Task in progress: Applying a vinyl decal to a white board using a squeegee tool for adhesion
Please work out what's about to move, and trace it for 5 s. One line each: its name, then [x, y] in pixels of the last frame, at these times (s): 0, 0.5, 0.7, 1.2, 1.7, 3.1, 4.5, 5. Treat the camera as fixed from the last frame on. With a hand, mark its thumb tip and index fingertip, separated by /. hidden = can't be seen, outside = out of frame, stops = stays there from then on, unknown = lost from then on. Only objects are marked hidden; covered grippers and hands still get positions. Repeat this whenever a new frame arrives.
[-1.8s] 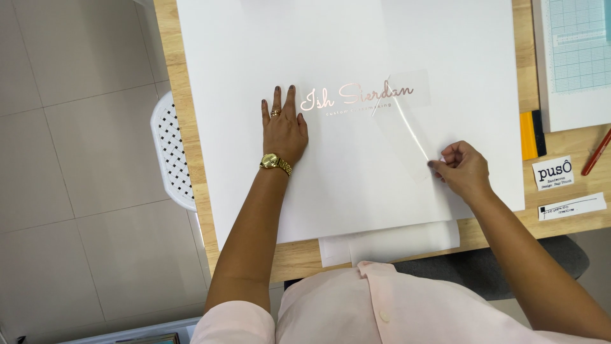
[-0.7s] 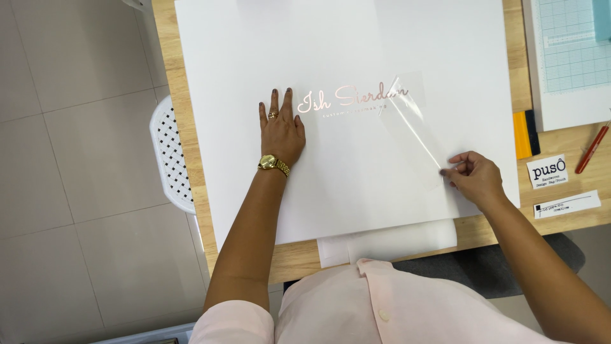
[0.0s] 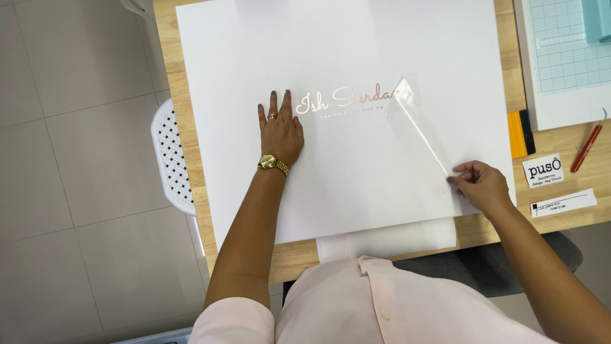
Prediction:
clear transfer tape sheet: [420, 136] [424, 138] [424, 138] [428, 144] [448, 155] [391, 146] [380, 134] [390, 120]
left hand: [294, 120]/[287, 93] [295, 120]/[288, 94] [295, 120]/[288, 94] [294, 119]/[287, 92] [288, 118]/[286, 93] [392, 135]/[369, 87] [293, 151]/[278, 120] [366, 141]/[365, 134]
right hand: [449, 178]/[454, 173] [453, 184]/[457, 178] [454, 185]/[458, 179] [464, 190]/[464, 186] [483, 210]/[489, 175] [412, 195]/[413, 173] [425, 149]/[445, 129] [404, 136]/[421, 111]

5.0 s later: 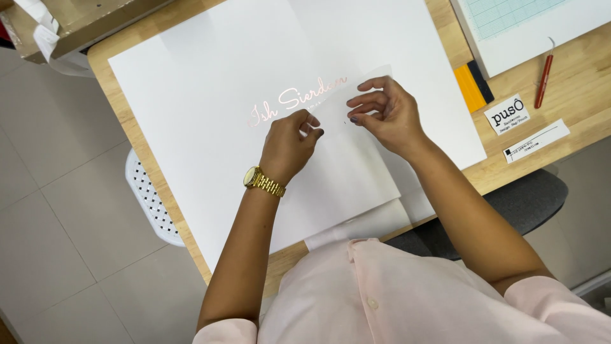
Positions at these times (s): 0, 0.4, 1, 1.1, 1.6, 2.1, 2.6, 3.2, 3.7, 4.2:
clear transfer tape sheet: [334, 108] [323, 89] [321, 86] [320, 86] [320, 87] [320, 87] [320, 86] [318, 85] [319, 94] [318, 106]
left hand: [319, 133]/[316, 127] [310, 112]/[302, 109] [310, 106]/[296, 96] [309, 106]/[296, 96] [310, 106]/[297, 96] [310, 107]/[297, 96] [310, 107]/[297, 97] [311, 108]/[298, 100] [311, 109]/[298, 99] [309, 114]/[297, 98]
right hand: [352, 120]/[359, 92] [335, 104]/[344, 79] [329, 100]/[338, 78] [328, 100]/[337, 78] [330, 101]/[336, 78] [330, 100]/[336, 78] [327, 101]/[337, 77] [327, 101]/[336, 75] [329, 98]/[333, 99] [336, 110]/[338, 113]

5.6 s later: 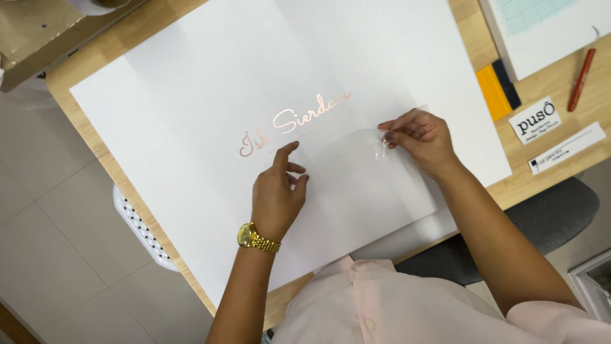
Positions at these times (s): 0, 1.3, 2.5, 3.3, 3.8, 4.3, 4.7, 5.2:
clear transfer tape sheet: [353, 151] outside outside outside outside hidden hidden hidden
left hand: [302, 179]/[295, 146] [434, 228]/[434, 234] [433, 229]/[436, 231] [430, 227]/[433, 228] [431, 234]/[436, 235] [434, 239]/[438, 239] [388, 231]/[390, 231] [219, 245]/[184, 244]
right hand: [388, 135]/[394, 129] outside outside outside outside unknown

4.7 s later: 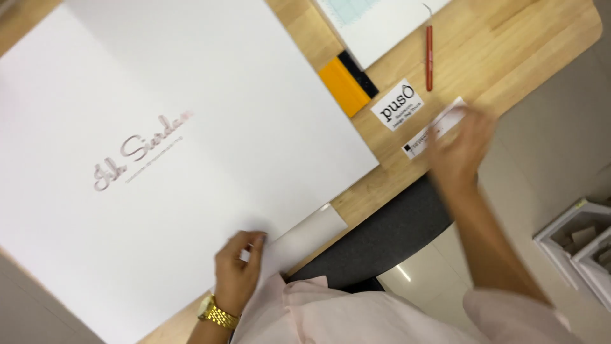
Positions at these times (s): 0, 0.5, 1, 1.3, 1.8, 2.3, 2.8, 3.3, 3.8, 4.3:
orange squeegee with black felt edge: [347, 84] [347, 84] [347, 84] [345, 80] [335, 86] [188, 134] [163, 140] [136, 157] [117, 155] [121, 159]
left hand: [260, 238]/[264, 237] [110, 279]/[68, 285] [110, 284]/[69, 294] [99, 290]/[66, 300] [94, 294]/[53, 297] [105, 285]/[44, 299] [105, 285]/[44, 295] [96, 290]/[42, 298] [101, 287]/[48, 294] [97, 289]/[44, 296]
right hand: [436, 124]/[453, 111] [301, 248]/[322, 218] [376, 80]/[379, 73] [349, 89]/[375, 69] [356, 88]/[359, 47] [197, 128]/[205, 93] [177, 138]/[186, 104] [153, 157]/[157, 124] [138, 156]/[139, 122] [137, 157]/[139, 122]

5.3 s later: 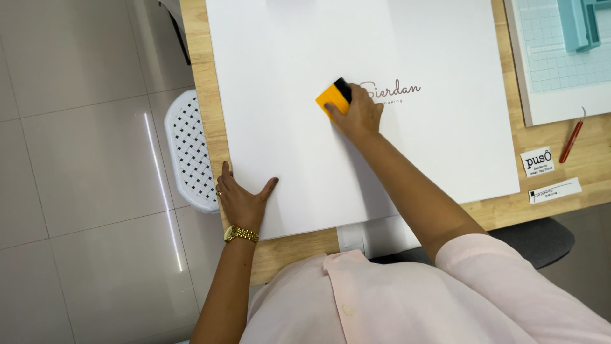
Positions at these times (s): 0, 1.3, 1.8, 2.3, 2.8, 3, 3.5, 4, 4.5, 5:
orange squeegee with black felt edge: [336, 99] [449, 108] [327, 96] [401, 87] [357, 85] [353, 82] [353, 85] [344, 83] [324, 171] [519, 165]
left hand: [276, 178]/[225, 163] [274, 177]/[224, 162] [276, 177]/[224, 162] [276, 176]/[224, 161] [274, 177]/[221, 163] [274, 177]/[221, 162] [274, 177]/[221, 162] [274, 177]/[221, 163] [276, 177]/[224, 162] [291, 130]/[245, 103]
right hand: [331, 105]/[351, 86] [434, 100]/[462, 98] [320, 103]/[342, 86] [387, 91]/[411, 71] [344, 94]/[355, 69] [342, 90]/[354, 64] [341, 91]/[355, 66] [331, 94]/[344, 67] [317, 177]/[314, 147] [497, 160]/[539, 157]

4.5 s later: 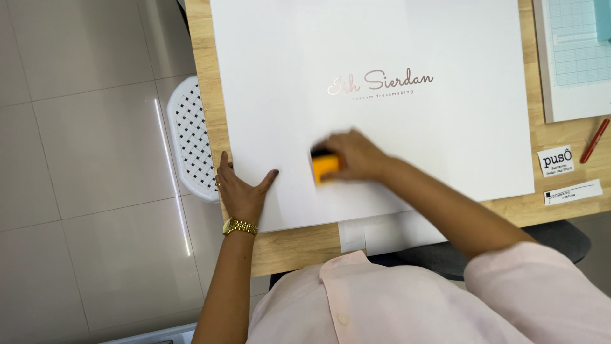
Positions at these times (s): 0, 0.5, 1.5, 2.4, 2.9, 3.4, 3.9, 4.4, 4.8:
orange squeegee with black felt edge: [326, 165] [536, 165] [481, 69] [392, 69] [359, 70] [412, 71] [479, 90] stops
left hand: [277, 169]/[224, 152] [294, 121]/[248, 92] [252, 159]/[254, 156] [259, 181]/[224, 172] stops
right hand: [319, 171]/[318, 139] [511, 159]/[557, 158] [443, 79]/[472, 59] [371, 77]/[393, 51] [347, 85]/[363, 51] [408, 65]/[427, 51] [352, 111]/[347, 93] [336, 105]/[340, 87] [335, 104]/[340, 84]

